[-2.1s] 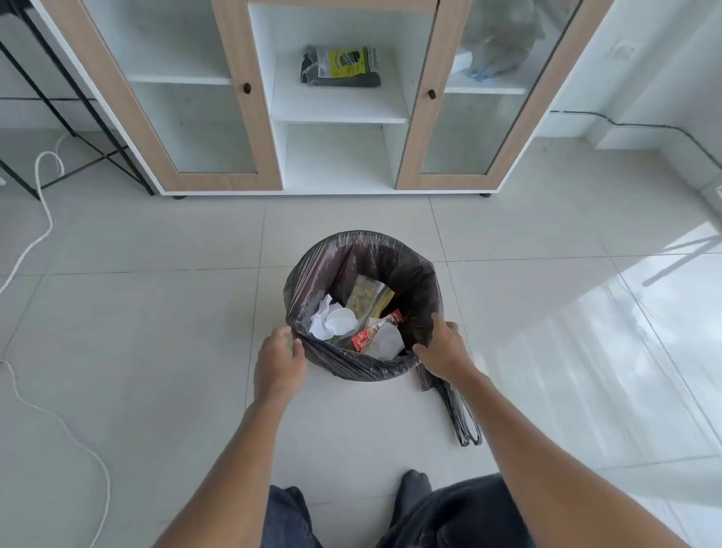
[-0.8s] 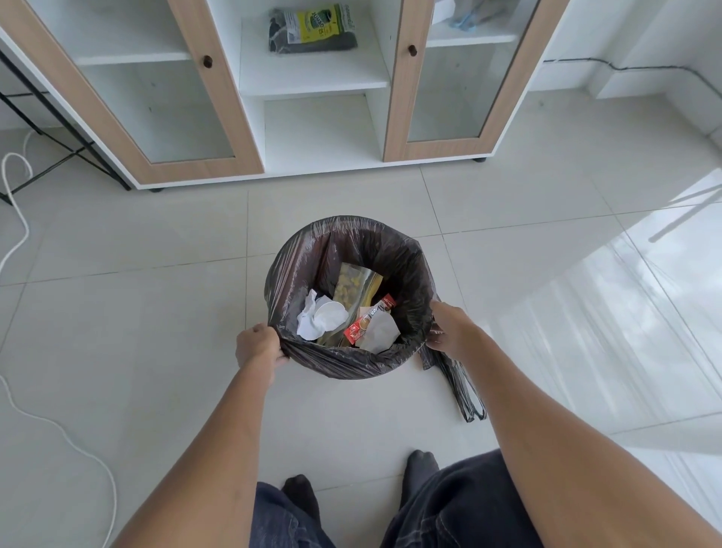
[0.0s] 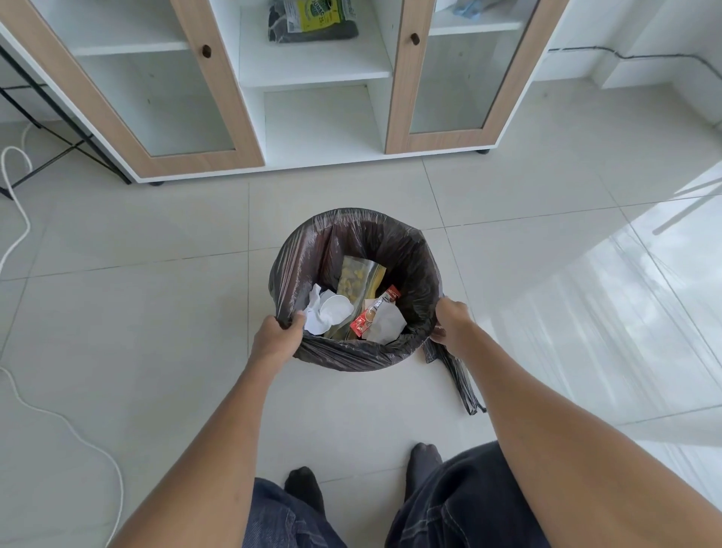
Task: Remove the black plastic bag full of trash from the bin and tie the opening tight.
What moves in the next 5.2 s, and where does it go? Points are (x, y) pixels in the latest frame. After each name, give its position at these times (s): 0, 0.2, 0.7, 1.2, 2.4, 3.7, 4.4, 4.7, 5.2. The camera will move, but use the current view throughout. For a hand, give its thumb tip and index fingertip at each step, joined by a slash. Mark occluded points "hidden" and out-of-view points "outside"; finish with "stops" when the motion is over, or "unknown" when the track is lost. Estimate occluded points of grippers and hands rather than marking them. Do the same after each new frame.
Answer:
left hand: (302, 308)/(291, 330) (306, 316)/(298, 331) (303, 324)/(294, 334) (299, 358)/(304, 360) (313, 350)/(321, 353) (294, 339)/(300, 347) (311, 344)/(321, 357) (317, 342)/(320, 349) (319, 345)/(328, 349)
right hand: (439, 300)/(436, 306) (440, 288)/(420, 310) (445, 326)/(437, 326) (440, 334)/(432, 337) (434, 316)/(436, 330) (401, 330)/(407, 338) (402, 329)/(414, 337) (403, 329)/(413, 336) (406, 339)/(405, 336)

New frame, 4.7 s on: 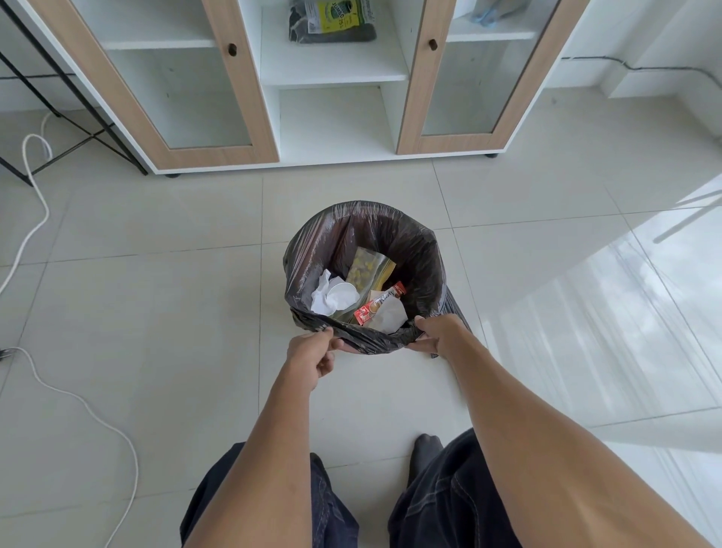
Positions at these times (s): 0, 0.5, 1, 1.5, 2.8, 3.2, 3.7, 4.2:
left hand: (333, 331)/(336, 338) (336, 334)/(344, 337) (330, 337)/(336, 338) (330, 337)/(335, 340) (334, 330)/(345, 331) (325, 322)/(338, 326) (323, 330)/(323, 328) (319, 322)/(319, 321)
right hand: (415, 321)/(425, 328) (418, 331)/(417, 329) (401, 353)/(401, 353) (395, 351)/(396, 350) (420, 317)/(423, 316) (423, 308)/(428, 305) (428, 305)/(430, 306) (430, 293)/(432, 292)

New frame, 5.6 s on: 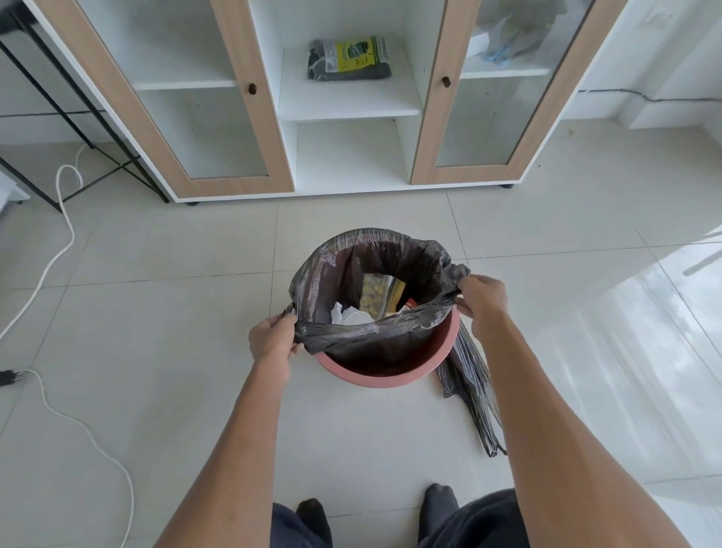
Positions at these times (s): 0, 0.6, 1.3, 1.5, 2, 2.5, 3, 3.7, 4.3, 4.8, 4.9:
black plastic bag full of trash: (373, 296) (367, 291) (363, 282) (362, 281) (358, 272) (360, 276) (361, 274) (360, 278) (365, 266) (367, 272) (370, 271)
left hand: (296, 317)/(295, 318) (285, 285)/(296, 294) (273, 274)/(285, 259) (277, 263)/(284, 253) (279, 244)/(274, 239) (265, 254)/(268, 244) (263, 227)/(269, 250) (271, 211)/(260, 246) (267, 200)/(284, 217) (271, 198)/(286, 213) (272, 193)/(286, 212)
right hand: (466, 293)/(454, 290) (446, 267)/(446, 276) (462, 240)/(457, 236) (457, 242)/(454, 235) (447, 238)/(446, 227) (448, 230)/(445, 238) (450, 220)/(445, 230) (471, 192)/(459, 201) (473, 181)/(461, 191) (464, 182)/(455, 190) (468, 180)/(460, 188)

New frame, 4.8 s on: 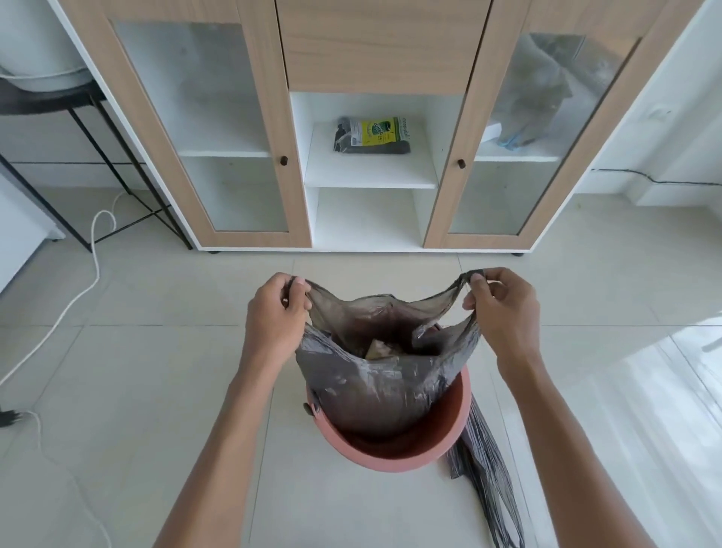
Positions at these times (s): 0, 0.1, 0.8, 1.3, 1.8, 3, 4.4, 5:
black plastic bag full of trash: (381, 357) (384, 356) (378, 353) (380, 376) (385, 382) stops
left hand: (295, 279)/(308, 293) (296, 275)/(308, 292) (306, 265)/(322, 248) (309, 281)/(323, 269) (334, 283)/(348, 299) (380, 308)/(387, 319) (368, 308)/(374, 332) (384, 329)/(383, 318)
right hand: (479, 276)/(470, 282) (483, 274)/(475, 280) (471, 271)/(459, 263) (444, 288)/(434, 253) (438, 290)/(421, 295) (416, 309)/(405, 312) (414, 319)/(397, 319) (408, 318)/(393, 311)

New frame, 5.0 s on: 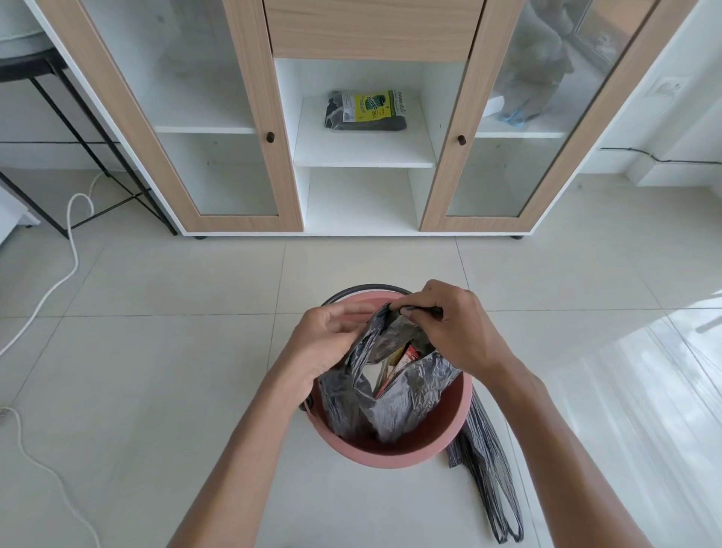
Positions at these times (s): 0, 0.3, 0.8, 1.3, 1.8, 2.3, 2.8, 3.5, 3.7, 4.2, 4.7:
black plastic bag full of trash: (386, 379) (384, 375) (390, 374) (373, 368) (394, 375) (392, 373) (388, 377) (222, 352) (112, 371) (128, 415) (184, 414)
left hand: (381, 321)/(380, 309) (374, 322)/(377, 323) (341, 306)/(340, 319) (316, 311)/(317, 321) (290, 324)/(292, 334) (292, 333)/(290, 342) (285, 320)/(285, 327) (137, 240)/(149, 245) (37, 257)/(55, 258) (101, 328)/(106, 330) (152, 364)/(154, 361)
right hand: (407, 309)/(391, 301) (405, 309)/(389, 303) (418, 297)/(403, 302) (450, 312)/(441, 321) (483, 325)/(471, 332) (483, 324)/(472, 332) (495, 308)/(482, 312) (363, 205)/(340, 216) (272, 230)/(248, 239) (223, 319)/(202, 324) (245, 338)/(229, 342)

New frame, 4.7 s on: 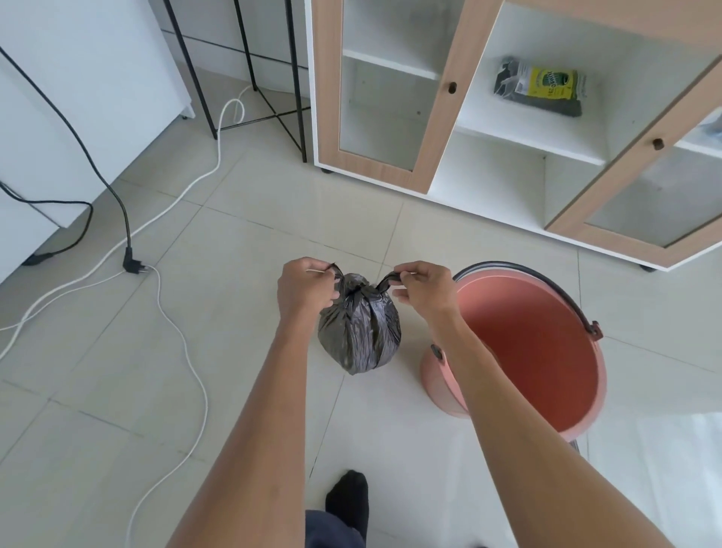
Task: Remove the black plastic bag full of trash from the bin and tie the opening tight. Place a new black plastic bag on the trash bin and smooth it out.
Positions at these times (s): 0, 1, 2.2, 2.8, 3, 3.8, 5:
black plastic bag full of trash: (360, 323) (390, 329) (377, 338) stops
empty black plastic bag: (574, 447) (574, 447) (574, 447) (584, 427) (585, 427) outside (661, 440)
left hand: (328, 270)/(330, 268) (398, 298)/(408, 300) (580, 490)/(558, 480) (573, 458)/(562, 467) (563, 449)/(550, 455) outside/(690, 460) (523, 331)/(533, 316)
right hand: (409, 277)/(396, 275) (496, 316)/(481, 301) (625, 520)/(620, 507) (588, 500)/(582, 499) (589, 490)/(589, 493) outside outside

